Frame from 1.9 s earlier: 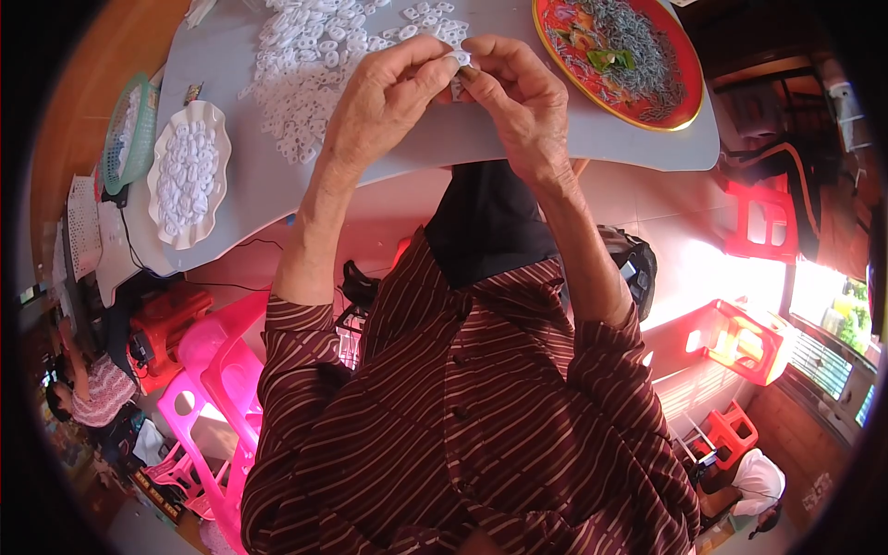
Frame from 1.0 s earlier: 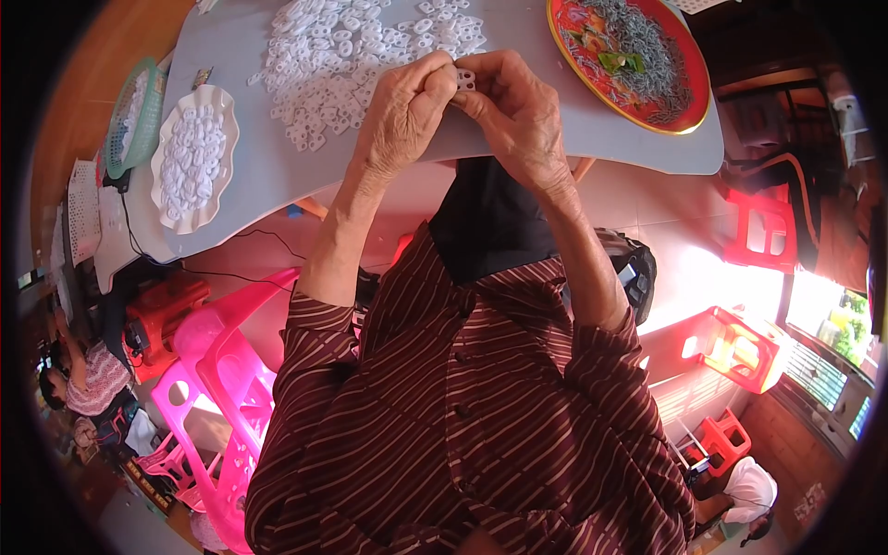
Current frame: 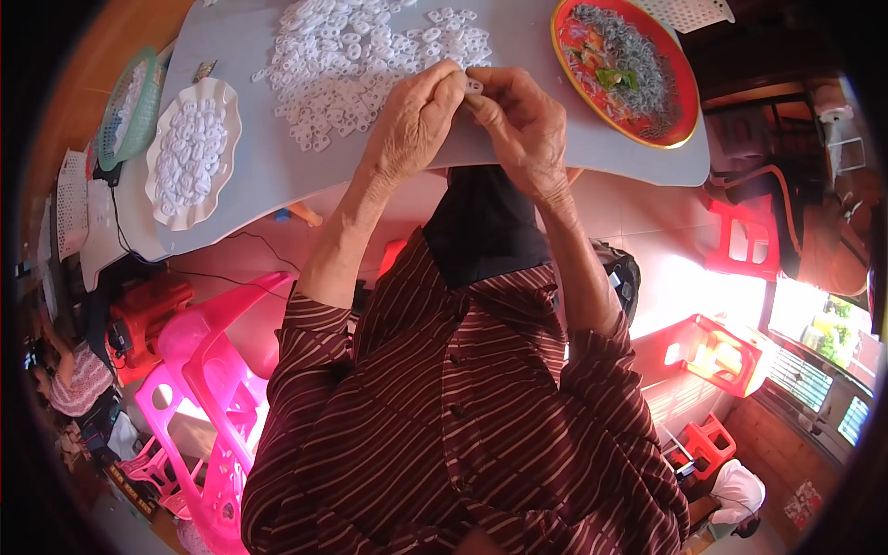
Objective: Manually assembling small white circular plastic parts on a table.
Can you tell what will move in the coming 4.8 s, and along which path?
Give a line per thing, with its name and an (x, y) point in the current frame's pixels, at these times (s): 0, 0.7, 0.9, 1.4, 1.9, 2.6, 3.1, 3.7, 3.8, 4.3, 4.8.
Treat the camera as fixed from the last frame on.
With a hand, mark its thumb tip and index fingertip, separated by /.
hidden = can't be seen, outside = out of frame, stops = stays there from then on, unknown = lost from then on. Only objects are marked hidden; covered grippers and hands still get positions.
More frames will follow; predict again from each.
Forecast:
small white plastic plate with holes: hidden hidden hidden hidden hidden hidden (459, 20) (447, 80) (437, 82) (451, 101) (459, 105)
left hand: (454, 78)/(453, 86) (444, 76)/(443, 88) (442, 75)/(442, 86) (450, 84)/(445, 85) (449, 108)/(450, 117) (452, 109)/(453, 117) (445, 96)/(446, 102) (440, 80)/(443, 87) (440, 84)/(446, 90) (447, 101)/(457, 108) (455, 109)/(459, 111)
right hand: (469, 96)/(473, 85) (463, 94)/(457, 83) (463, 97)/(455, 83) (466, 93)/(460, 89) outside (476, 15)/(474, 6) (471, 23)/(465, 17) (463, 77)/(455, 76) (456, 78)/(450, 79) (590, 29)/(583, 23) (579, 31)/(572, 23)

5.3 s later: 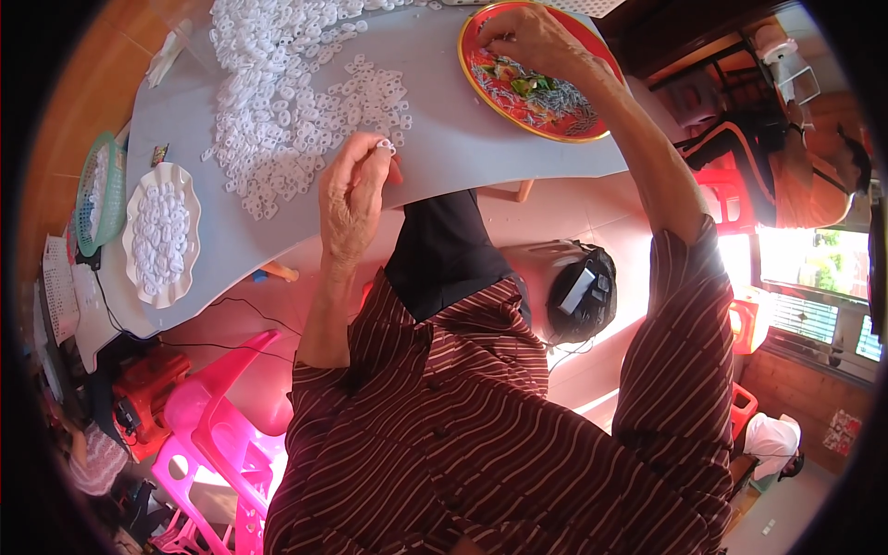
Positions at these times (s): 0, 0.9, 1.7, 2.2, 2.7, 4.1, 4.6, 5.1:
small white plastic plate with holes: (386, 146) (393, 141) (388, 149) (394, 146) (394, 142) (399, 133) (401, 136) (403, 139)
small metal pin: hidden hidden hidden hidden (454, 46) (405, 125) (405, 135) (407, 135)
left hand: (383, 149)/(386, 149) (391, 144)/(394, 145) (384, 154)/(390, 155) (388, 152)/(392, 152) (393, 145)/(396, 148) (399, 141)/(401, 144) (400, 147)/(406, 150) (405, 146)/(403, 148)
right hand: (496, 45)/(493, 41) (492, 41)/(500, 35) (482, 56)/(483, 56) (492, 47)/(487, 48) (459, 48)/(471, 48) (416, 124)/(414, 106) (412, 130)/(410, 133) (414, 123)/(411, 134)

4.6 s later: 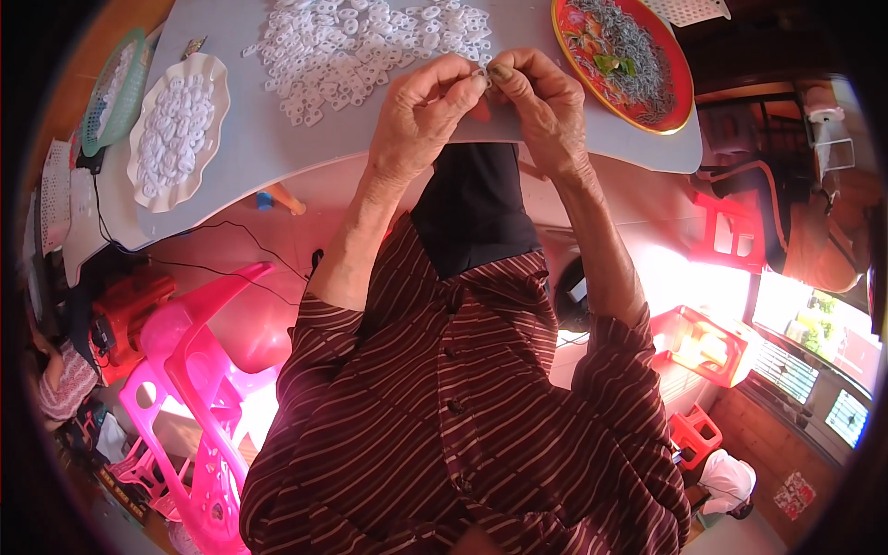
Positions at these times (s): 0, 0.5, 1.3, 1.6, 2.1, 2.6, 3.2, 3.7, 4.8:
left hand: (481, 83)/(484, 89) (487, 83)/(482, 86) (485, 80)/(487, 80) (434, 47)/(435, 32) (436, 48)/(444, 32) (479, 66)/(478, 47) (471, 50)/(475, 42) (475, 45)/(478, 40) (481, 49)/(480, 46)
right hand: (495, 71)/(490, 74) (501, 64)/(492, 74) (502, 69)/(494, 74) (502, 67)/(495, 66) (507, 71)/(496, 66) (505, 69)/(493, 64) (497, 80)/(501, 53) stops

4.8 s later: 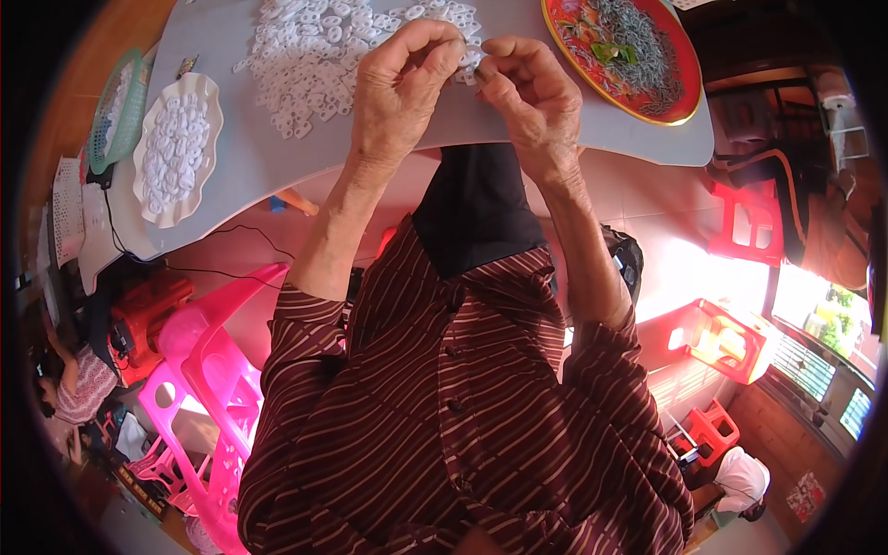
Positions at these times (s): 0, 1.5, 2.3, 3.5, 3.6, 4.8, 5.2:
left hand: (460, 47)/(460, 43) (455, 52)/(458, 43) (451, 50)/(459, 40) (459, 53)/(462, 44) (461, 54)/(464, 46) (459, 62)/(457, 69) (456, 61)/(457, 69)
right hand: (483, 77)/(489, 49) (488, 74)/(485, 61) (487, 74)/(488, 62) (489, 72)/(492, 60) (490, 71)/(493, 60) (457, 95)/(466, 65) (459, 91)/(464, 63)

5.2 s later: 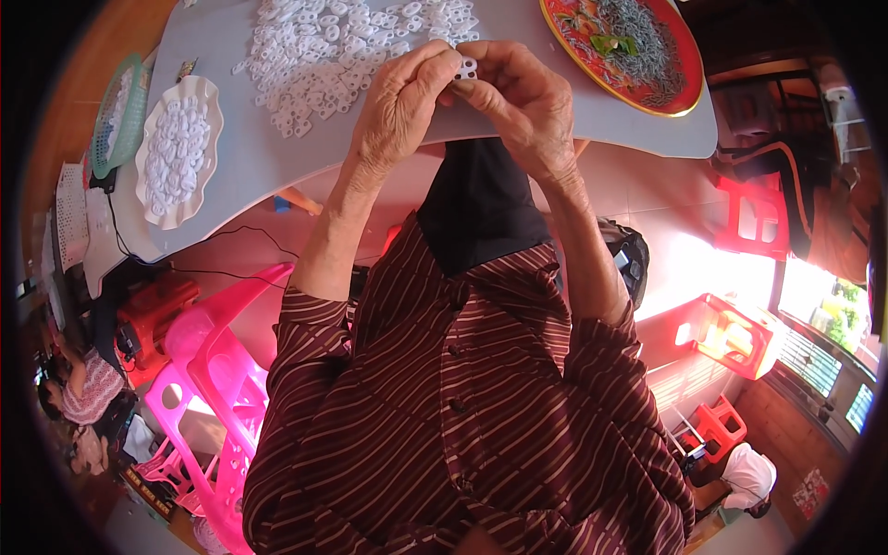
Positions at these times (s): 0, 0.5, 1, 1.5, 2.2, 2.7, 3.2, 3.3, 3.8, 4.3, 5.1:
small white plastic plate with holes: (466, 69) (463, 74) (469, 75) (467, 73) (452, 66) outside hidden hidden hidden hidden hidden
small white plastic plate with holes: hidden hidden hidden hidden hidden hidden hidden hidden outside (400, 23) (436, 47)
left hand: (454, 56)/(456, 65) (451, 56)/(455, 70) (455, 60)/(457, 69) (454, 59)/(456, 79) (430, 70)/(438, 75) (418, 73)/(426, 84) (438, 75)/(444, 86) (437, 76)/(441, 87) (439, 73)/(442, 84) (402, 37)/(406, 36) (420, 51)/(432, 50)
right hand: (458, 87)/(463, 59) (454, 91)/(462, 59) (452, 87)/(468, 68) (459, 79)/(465, 66) (458, 70)/(456, 80) outside outside outside outside (414, 8)/(408, 23) (461, 36)/(462, 35)

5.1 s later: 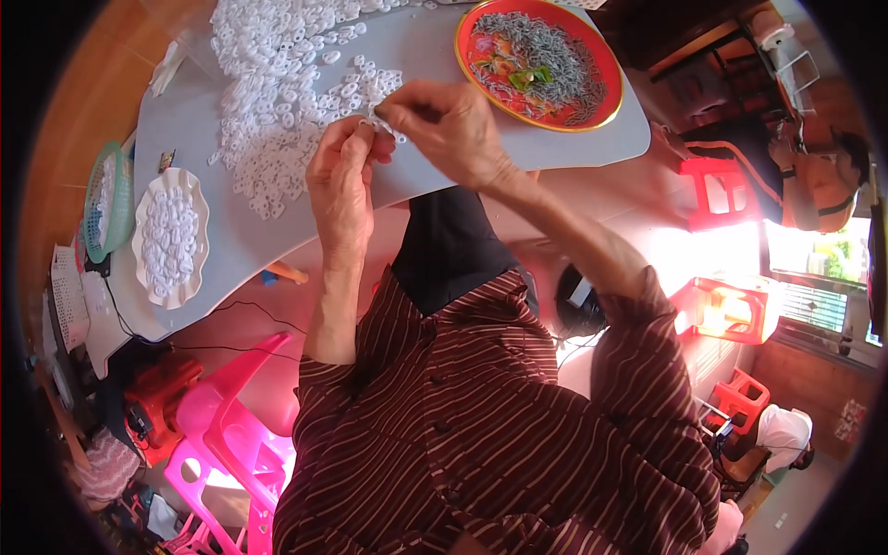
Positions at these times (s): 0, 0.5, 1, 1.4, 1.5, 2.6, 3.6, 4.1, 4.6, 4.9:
small white plastic plate with holes: (375, 121) (384, 134) (385, 135) (371, 143) (371, 142) (372, 130) (374, 132) (385, 126) stops
small metal pin: hidden hidden (458, 45) (378, 120) (378, 130) (375, 128) (376, 131) hidden hidden hidden
left hand: (362, 127)/(372, 123) (376, 136)/(383, 133) (382, 135)/(388, 137) (364, 141)/(370, 140) (364, 142)/(371, 141) (371, 134)/(374, 134) (374, 141)/(375, 141) (329, 118)/(331, 110) (313, 98)/(317, 83) (324, 101)/(329, 86)
right hand: (394, 107)/(394, 105) (486, 38)/(482, 35) (471, 46)/(467, 44) (389, 111)/(383, 113) (387, 112)/(382, 116) (384, 119)/(384, 105) (381, 120)/(380, 133) (390, 120)/(392, 127) stops

